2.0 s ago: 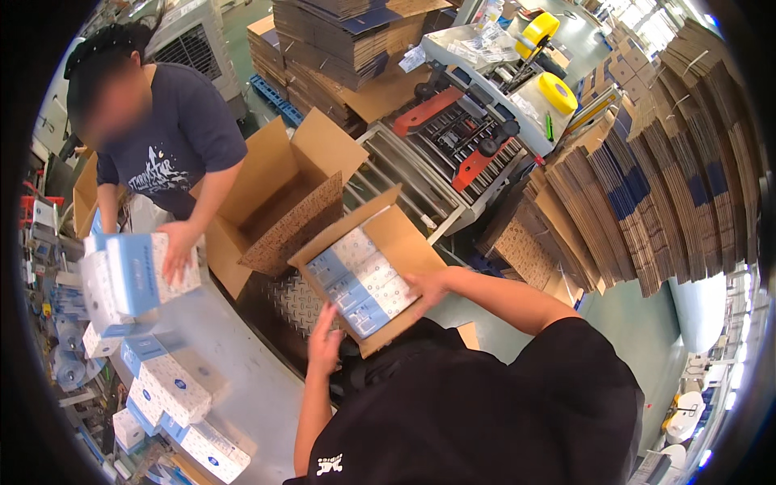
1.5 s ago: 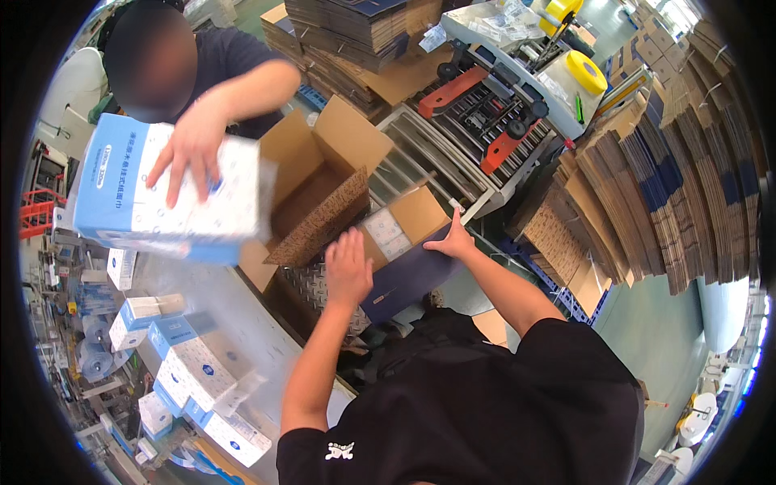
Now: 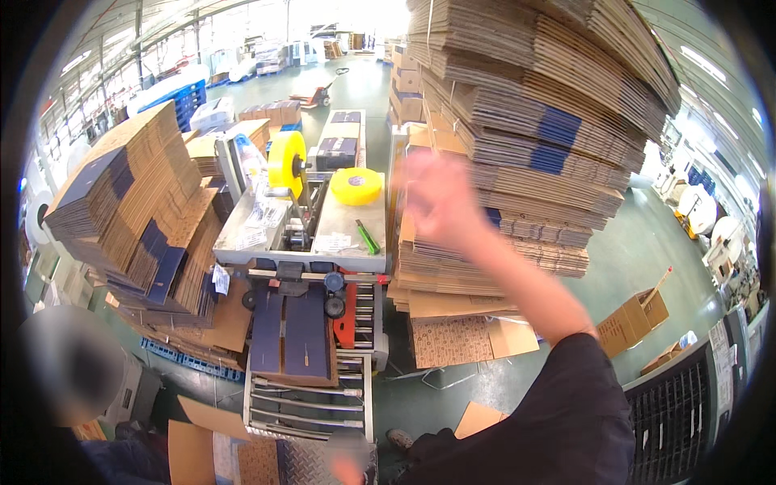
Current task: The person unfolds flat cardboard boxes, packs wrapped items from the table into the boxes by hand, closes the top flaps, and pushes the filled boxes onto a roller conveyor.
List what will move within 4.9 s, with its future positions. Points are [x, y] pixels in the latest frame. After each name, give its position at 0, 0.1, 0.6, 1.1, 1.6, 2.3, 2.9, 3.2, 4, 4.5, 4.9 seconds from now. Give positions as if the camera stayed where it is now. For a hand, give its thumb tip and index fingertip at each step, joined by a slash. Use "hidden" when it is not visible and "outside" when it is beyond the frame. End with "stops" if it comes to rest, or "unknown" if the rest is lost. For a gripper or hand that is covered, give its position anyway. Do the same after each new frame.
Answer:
navy and brown cardboard box: [291, 333] [291, 333] [291, 333] [291, 333] [292, 327] [293, 324] [306, 306] [306, 306] hidden hidden hidden
left hand: [345, 446]/[336, 439] [361, 456]/[355, 451] [316, 411]/[304, 400] [306, 358]/[282, 345] [308, 374]/[284, 361] [286, 328]/[261, 318] [363, 464]/[350, 455] [348, 450]/[341, 441] [287, 434]/[240, 418] outside outside
right hand: [414, 208]/[399, 189] [515, 119]/[509, 100] [344, 320]/[337, 313] [276, 333]/[270, 312] [317, 347]/[313, 337] [314, 330]/[328, 327] [534, 124]/[527, 115] outside unknown

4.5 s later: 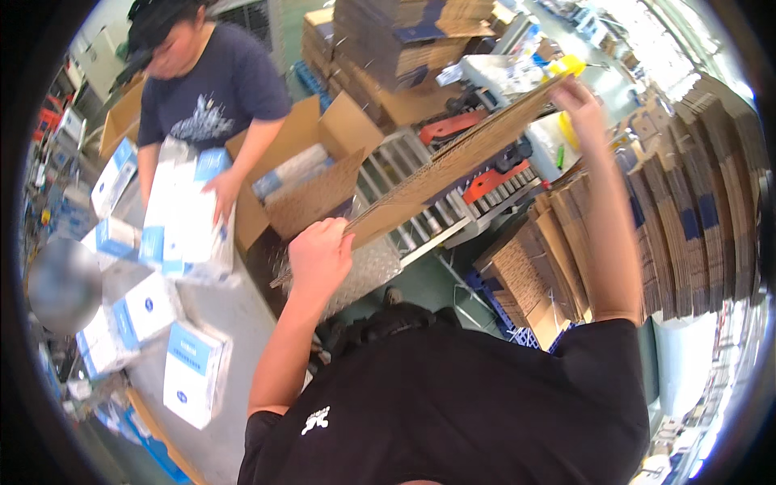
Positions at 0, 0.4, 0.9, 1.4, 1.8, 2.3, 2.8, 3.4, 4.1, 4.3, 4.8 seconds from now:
navy and brown cardboard box: [443, 170] [371, 214] [346, 239] [354, 239] [398, 274] [373, 261] [348, 277] [380, 234] [313, 269] [301, 281] [301, 281]
blue and white tissue pack: [194, 372] [194, 372] [194, 372] [194, 372] [194, 372] [194, 372] [194, 372] [194, 372] [194, 372] [193, 383] [217, 380]
blue and white tissue pack: [148, 309] [148, 309] [148, 309] [148, 309] [148, 309] [148, 309] [148, 309] [148, 309] [148, 309] [148, 309] [205, 324]
left hand: [353, 236]/[347, 230] [313, 259]/[310, 254] [281, 257]/[278, 229] [284, 285]/[293, 271] [382, 304]/[381, 304] [351, 287]/[335, 255] [253, 291]/[256, 289] [328, 268]/[303, 252] [219, 336]/[210, 333] [203, 382]/[187, 387] [226, 389]/[220, 393]
right hand: [546, 96]/[559, 84] [436, 173]/[447, 164] [410, 228]/[398, 221] [417, 209]/[415, 201] [416, 246]/[421, 240] [430, 268]/[438, 234] [437, 260]/[430, 256] [410, 223]/[410, 198] [361, 246]/[369, 227] [303, 235]/[293, 209] [210, 316]/[200, 298]

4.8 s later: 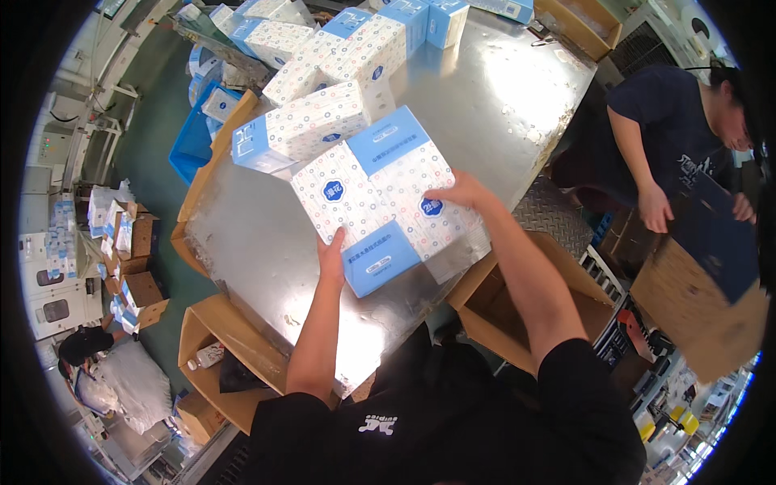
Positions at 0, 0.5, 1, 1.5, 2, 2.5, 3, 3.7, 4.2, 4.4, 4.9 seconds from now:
navy and brown cardboard box: [527, 303] [527, 303] [527, 303] [540, 325] [522, 317] stops
blue and white tissue pack: [352, 218] [475, 217] [491, 338] [494, 326] [477, 313] [483, 322] [491, 334] stops
blue and white tissue pack: [412, 179] [581, 237] [587, 332] [511, 306] stops
blue and white tissue pack: [303, 125] [303, 125] [303, 125] [303, 125] [314, 147] [573, 292] [521, 282] [533, 282] [525, 288] stops
left hand: [344, 230]/[329, 216] [438, 168]/[461, 180] [450, 314]/[466, 309] [469, 301]/[485, 285] [334, 167]/[336, 120] [545, 265]/[548, 218] [464, 355]/[462, 354] [303, 376]/[302, 378] [263, 374]/[260, 372] [310, 368]/[310, 364] [345, 211]/[332, 182]
right hand: [434, 194]/[441, 165] [603, 234]/[593, 214] [574, 349]/[589, 330] [485, 334]/[488, 311] [497, 342]/[496, 328] [542, 330]/[554, 301] [517, 291]/[529, 266] [537, 305]/[537, 295] [522, 300]/[520, 292] [463, 327]/[457, 312] [525, 330]/[529, 307]

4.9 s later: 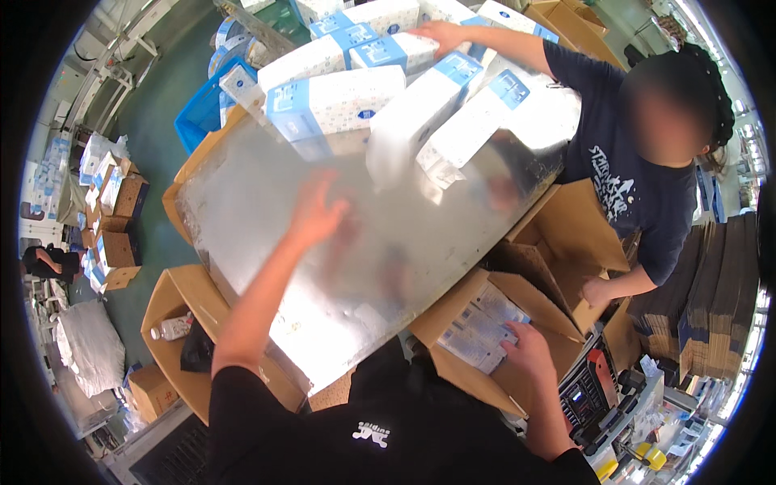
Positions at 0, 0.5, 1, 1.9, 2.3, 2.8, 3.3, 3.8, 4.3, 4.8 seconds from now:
navy and brown cardboard box: [495, 339] [495, 339] [495, 339] [495, 339] [495, 339] [495, 339] [495, 339] [501, 342] [498, 340] [528, 364]
blue and white tissue pack: [333, 103] [346, 180] [414, 204] [483, 181] [475, 216] [583, 304] [492, 386] [490, 372] [499, 374] [528, 394]
blue and white tissue pack: [318, 57] [318, 57] [334, 79] [441, 161] [437, 195] [539, 238] [512, 368] [511, 347] [513, 348] [529, 364]
blue and white tissue pack: hidden [359, 5] [359, 5] [426, 51] [426, 144] [530, 150] [547, 349] [532, 322] [535, 325] [545, 340]
left hand: [346, 204]/[339, 175] [322, 194]/[343, 154] [301, 104]/[318, 60] [425, 85]/[411, 50] [391, 156]/[380, 148] [390, 214]/[403, 176] [504, 321]/[529, 306] [514, 303]/[526, 275] [489, 335]/[500, 304] [485, 373]/[508, 357]
right hand: [502, 347]/[508, 325] [380, 257]/[375, 217] [409, 241]/[451, 198] [451, 188]/[499, 176] [467, 227]/[484, 215] [486, 352]/[518, 318] [482, 419]/[480, 420] [519, 381]/[535, 378] [535, 384]/[535, 383] [560, 400]/[557, 399]

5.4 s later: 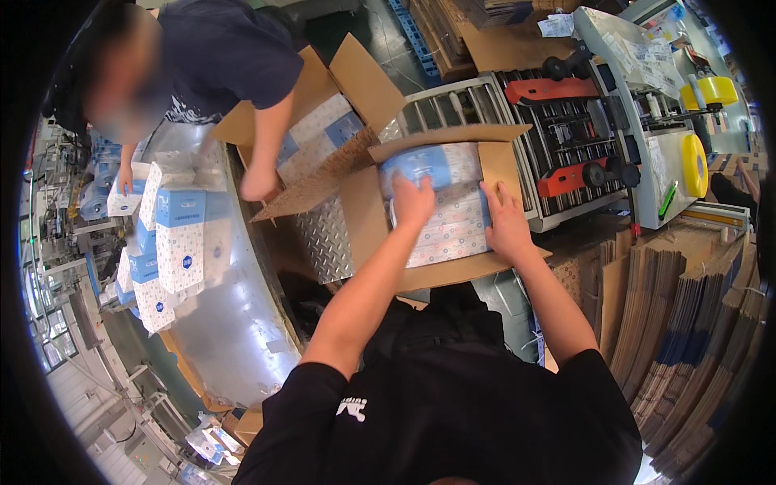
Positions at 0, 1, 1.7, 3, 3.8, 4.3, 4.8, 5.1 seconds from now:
navy and brown cardboard box: [443, 212] [458, 201] [505, 146] [586, 137] hidden hidden hidden hidden
navy and brown cardboard box: hidden hidden hidden hidden hidden hidden [286, 271] [358, 230]
left hand: [427, 181]/[399, 170] [438, 204]/[445, 171] [452, 145]/[435, 139] [416, 223]/[419, 220] [405, 242]/[407, 230] [425, 294]/[411, 225] [279, 286]/[264, 267] [293, 231]/[277, 209]
right hand: [490, 231]/[489, 188] [497, 199]/[538, 176] [520, 126]/[547, 112] unknown

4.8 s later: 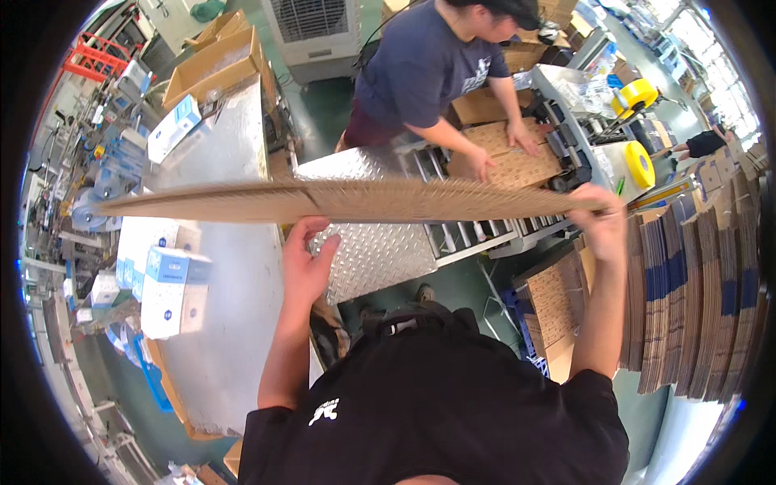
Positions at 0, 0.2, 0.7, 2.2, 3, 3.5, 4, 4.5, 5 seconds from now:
navy and brown cardboard box: [358, 201] [390, 208] [383, 220] [450, 275] [408, 228] [407, 248] [342, 252] stops
blue and white tissue pack: [175, 291] [175, 291] [175, 291] [175, 291] [175, 291] [175, 291] [175, 291] [175, 291] [165, 255]
blue and white tissue pack: hidden hidden hidden [182, 235] [182, 235] [182, 235] [182, 235] [182, 235] [204, 242]
left hand: [332, 238]/[321, 220] [338, 206]/[319, 195] [341, 189]/[311, 189] [419, 252]/[426, 229] [294, 224]/[318, 225] [327, 245]/[324, 235] [256, 275]/[250, 268] [173, 288]/[161, 287] [218, 253]/[200, 230]
right hand: [570, 217]/[568, 203] [532, 268]/[524, 261] [515, 287]/[495, 269] [463, 341]/[453, 309] [498, 246]/[495, 211] [471, 241]/[478, 201] [399, 229]/[390, 192] [254, 240]/[225, 224] [237, 200]/[209, 201]

